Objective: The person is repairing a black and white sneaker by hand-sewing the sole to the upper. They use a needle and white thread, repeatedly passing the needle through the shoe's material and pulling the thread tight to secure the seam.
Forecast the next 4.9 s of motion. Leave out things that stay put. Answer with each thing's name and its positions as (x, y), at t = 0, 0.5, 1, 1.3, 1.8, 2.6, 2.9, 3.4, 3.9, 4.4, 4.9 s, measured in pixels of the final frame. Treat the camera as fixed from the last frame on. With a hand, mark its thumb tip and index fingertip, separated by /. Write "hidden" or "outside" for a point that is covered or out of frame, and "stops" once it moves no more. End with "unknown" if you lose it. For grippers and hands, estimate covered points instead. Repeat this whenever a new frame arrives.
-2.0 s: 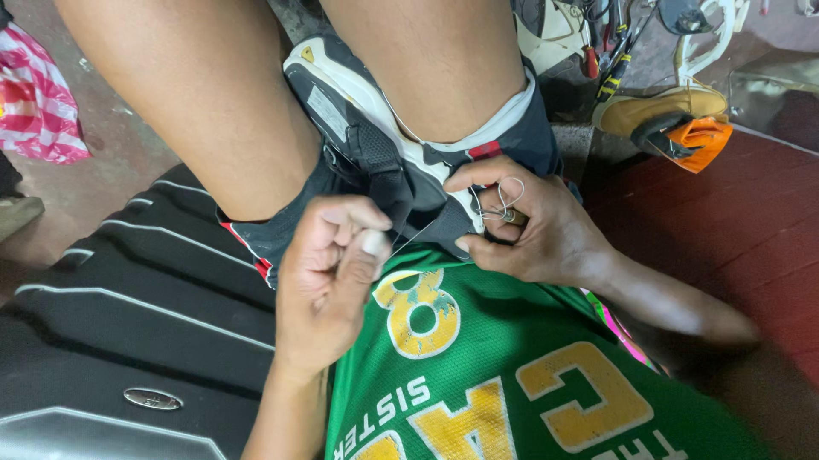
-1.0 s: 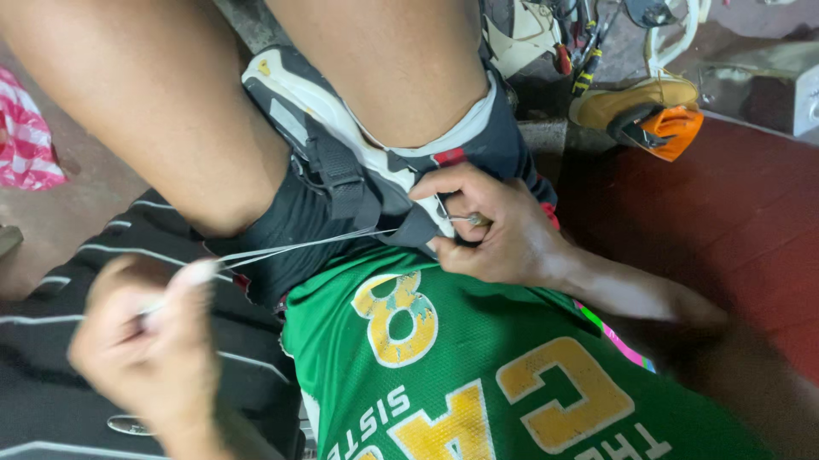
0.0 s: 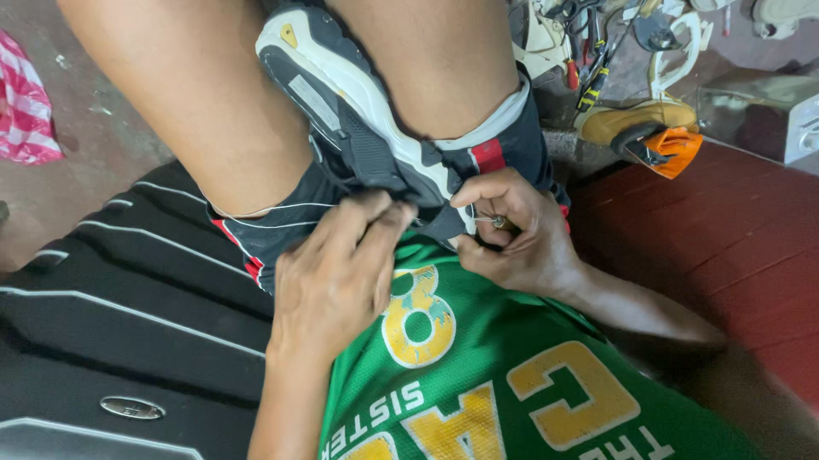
black and white sneaker: (358, 130) (366, 131) (375, 138) (376, 139) (380, 152) (374, 147) (373, 145) (375, 139) (369, 141) stops
sewing awl needle: (494, 221) (486, 230) (495, 205) (463, 193) (479, 205) (485, 222) (458, 221) (504, 196) (478, 188) (438, 226) (435, 233)
white thread: (275, 225) (285, 212) (275, 219) (274, 219) (295, 203) (290, 199) (286, 203) (295, 199) (294, 198) (295, 201) (290, 204)
left hand: (384, 243)/(397, 216) (389, 230)/(388, 226) (407, 233)/(363, 258) (391, 230)/(352, 261) (380, 251)/(373, 259) (393, 226)/(393, 215) (393, 226)/(393, 217) (405, 230)/(398, 210) (411, 248)/(397, 241) (403, 259)/(391, 251) (404, 258)/(392, 249)
right hand: (458, 238)/(461, 198) (450, 256)/(453, 197) (494, 212)/(470, 168) (467, 192)/(458, 166) (476, 216)/(451, 178) (484, 236)/(476, 219) (450, 202)/(443, 182) (481, 207)/(470, 197) (450, 203)/(453, 197) (453, 215)/(434, 204) (453, 219)/(438, 202)

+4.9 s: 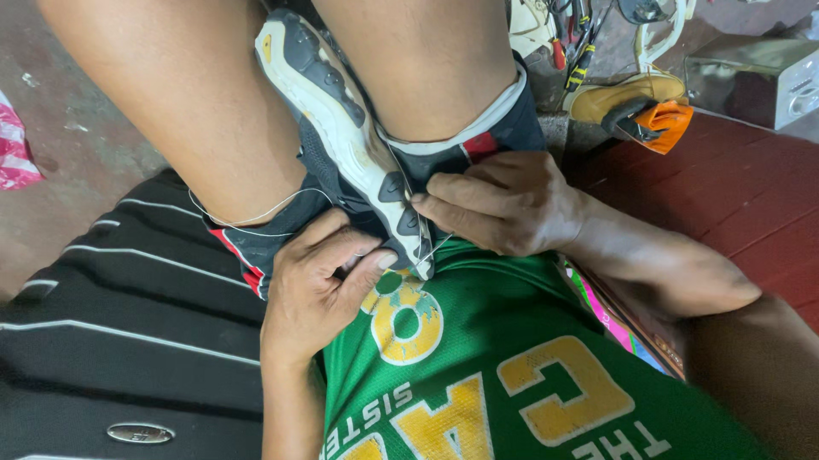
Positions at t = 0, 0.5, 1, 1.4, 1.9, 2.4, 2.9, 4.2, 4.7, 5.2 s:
black and white sneaker: (343, 143) (347, 137) (347, 134) (341, 128) (345, 130) (325, 115) (331, 120) (341, 125) stops
sewing awl needle: (421, 230) (496, 227) (510, 214) (475, 153) (488, 172) (408, 202) (430, 180) (442, 223) (440, 220) (435, 218)
left hand: (392, 258)/(379, 250) (371, 242)/(371, 225) (398, 234)/(375, 228) (356, 238)/(361, 243) (397, 231)/(378, 213) (402, 226)/(362, 226) (391, 227)/(357, 237) (415, 243)/(388, 213) (420, 238)/(392, 204) (418, 239)/(392, 203)
right hand: (439, 214)/(421, 198) (486, 252)/(490, 249) (486, 235)/(493, 247) (464, 174)/(471, 202) (470, 197)/(479, 219) (390, 205)/(424, 216) (406, 189)/(438, 200) (494, 230)/(450, 207) (484, 233)/(449, 207) (470, 225)/(449, 210)

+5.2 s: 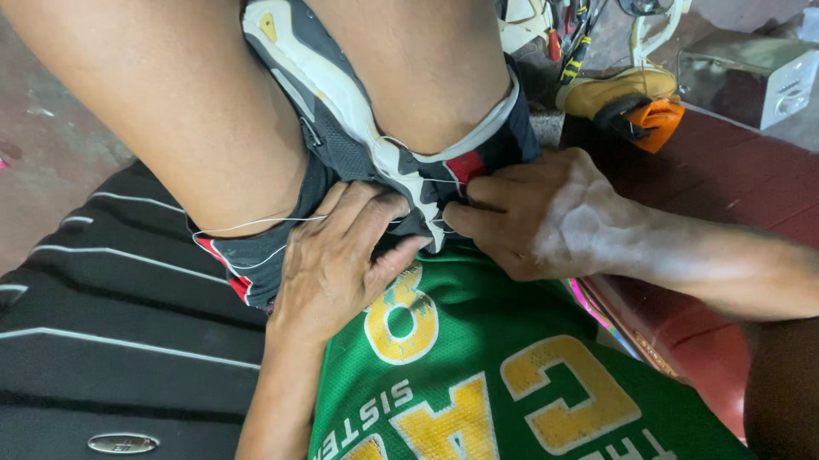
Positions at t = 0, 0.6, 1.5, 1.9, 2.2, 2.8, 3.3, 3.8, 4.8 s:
black and white sneaker: (346, 125) (347, 118) (362, 145) (355, 136) (349, 134) (354, 133) (356, 128) (350, 126) (346, 121)
sewing awl needle: (442, 221) (427, 218) (479, 216) (466, 220) (460, 219) (464, 223) (461, 228) (454, 227) hidden
white thread: (262, 221) (260, 218) (368, 238) (279, 209) (277, 198) (294, 209) (300, 213) (308, 205) (444, 134)
left hand: (425, 242)/(399, 205) (423, 236)/(400, 202) (381, 261)/(342, 218) (336, 293)/(341, 307) (372, 249)/(347, 245) (343, 291)/(350, 282) (405, 234)/(408, 216) (411, 236)/(411, 221) (409, 227)/(406, 217)
right hand: (477, 228)/(457, 213) (455, 221)/(468, 221) (484, 222)/(490, 215) (473, 219)/(478, 215) (479, 216)/(474, 213) (490, 225)/(479, 220) (491, 236)/(485, 226) (493, 237)/(474, 221) (460, 234)/(524, 207)

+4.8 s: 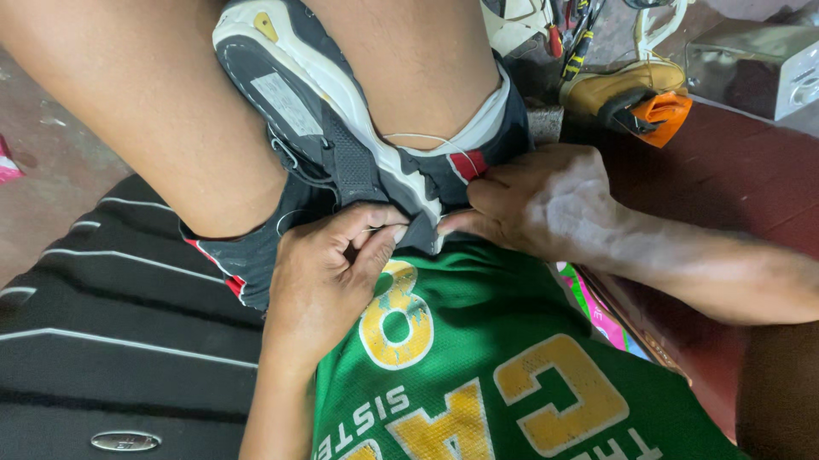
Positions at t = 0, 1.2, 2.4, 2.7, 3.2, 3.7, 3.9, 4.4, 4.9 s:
sewing awl needle: hidden (482, 254) (474, 245) (491, 236) (474, 227) (476, 216) (467, 228) (463, 222) (480, 199)
white thread: (429, 138) (451, 241) (427, 230) (353, 177) (321, 205) (334, 202) (333, 207) (305, 239) (283, 184)
left hand: (397, 231)/(394, 221) (414, 241)/(410, 220) (469, 270)/(413, 131) (381, 264)/(376, 214) (344, 248)/(354, 228) (359, 264)/(359, 260) (365, 252)/(360, 244) (210, 245)/(157, 268) (372, 243)/(329, 226)
right hand: (452, 236)/(514, 208) (455, 275)/(457, 230) (493, 232)/(472, 195) (491, 262)/(459, 202) (423, 264)/(428, 184) (426, 255)/(429, 184) (418, 263)/(419, 191) (420, 249)/(422, 187) (468, 238)/(457, 168)

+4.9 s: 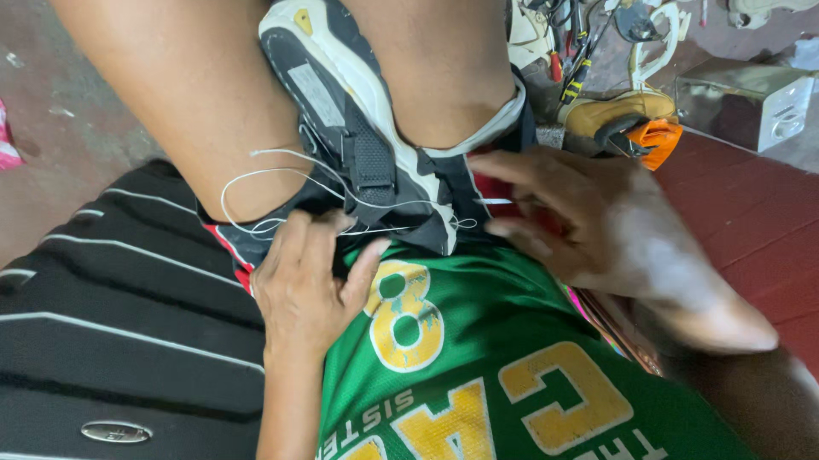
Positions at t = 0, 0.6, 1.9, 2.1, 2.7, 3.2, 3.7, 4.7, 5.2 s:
black and white sneaker: (356, 128) (356, 128) (355, 137) (353, 135) (347, 128) (348, 127) (352, 129) (363, 122) (372, 130)
sewing awl needle: (496, 201) hidden (446, 175) (464, 150) (458, 225) (449, 227) (442, 223) hidden hidden
white thread: (301, 179) (360, 201) (301, 188) (387, 240) (237, 208) (223, 209) (233, 216) (229, 208) (239, 213)
left hand: (385, 242)/(344, 223) (348, 236)/(336, 255) (383, 233)/(338, 254) (354, 230)/(324, 241) (392, 234)/(379, 212) (404, 221)/(386, 200) (414, 216)/(396, 200) (413, 215)/(393, 198) (415, 268)/(410, 219)
right hand: (483, 238)/(475, 169) (479, 216)/(489, 192) (453, 211)/(469, 225) (486, 194)/(467, 198) (490, 231)/(460, 216) (492, 228)/(455, 213) (485, 238)/(458, 215) (447, 230)/(474, 229) (465, 243)/(481, 236)

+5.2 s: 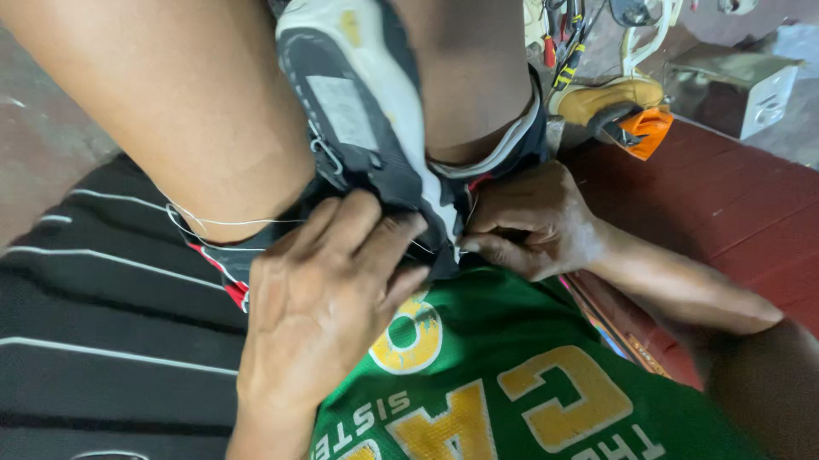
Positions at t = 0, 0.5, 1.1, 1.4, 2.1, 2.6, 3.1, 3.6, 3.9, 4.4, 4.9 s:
black and white sneaker: (371, 128) (407, 147) (388, 128) (383, 130) (366, 131) (354, 126) (352, 117) (352, 123) (357, 120) (346, 123) (362, 118)
sewing awl needle: hidden hidden (475, 231) (464, 235) hidden hidden (484, 208) (495, 225) (506, 233) (529, 249) (484, 226)
white thread: (230, 224) (255, 235) (276, 237) (265, 227) (255, 219) (241, 231) (244, 221) (300, 226) (290, 227) (453, 251) (291, 218)
left hand: (421, 276)/(416, 225) (432, 296)/(437, 264) (398, 292)/(390, 294) (403, 234)/(406, 220) (404, 246)/(403, 233) (412, 241)/(408, 230) (410, 230)/(406, 217) (454, 281)/(438, 259) (477, 243)/(468, 221) (440, 260)/(453, 196) (488, 280)/(443, 139)
right hand: (467, 244)/(483, 237) (475, 254)/(487, 242) (485, 233)/(484, 228) (486, 232)/(479, 227) (481, 239)/(475, 232) (452, 238)/(499, 224) (460, 236)/(520, 208) (504, 226)/(542, 213) (490, 251)/(534, 228) (552, 284)/(575, 266) (451, 232)/(463, 214)

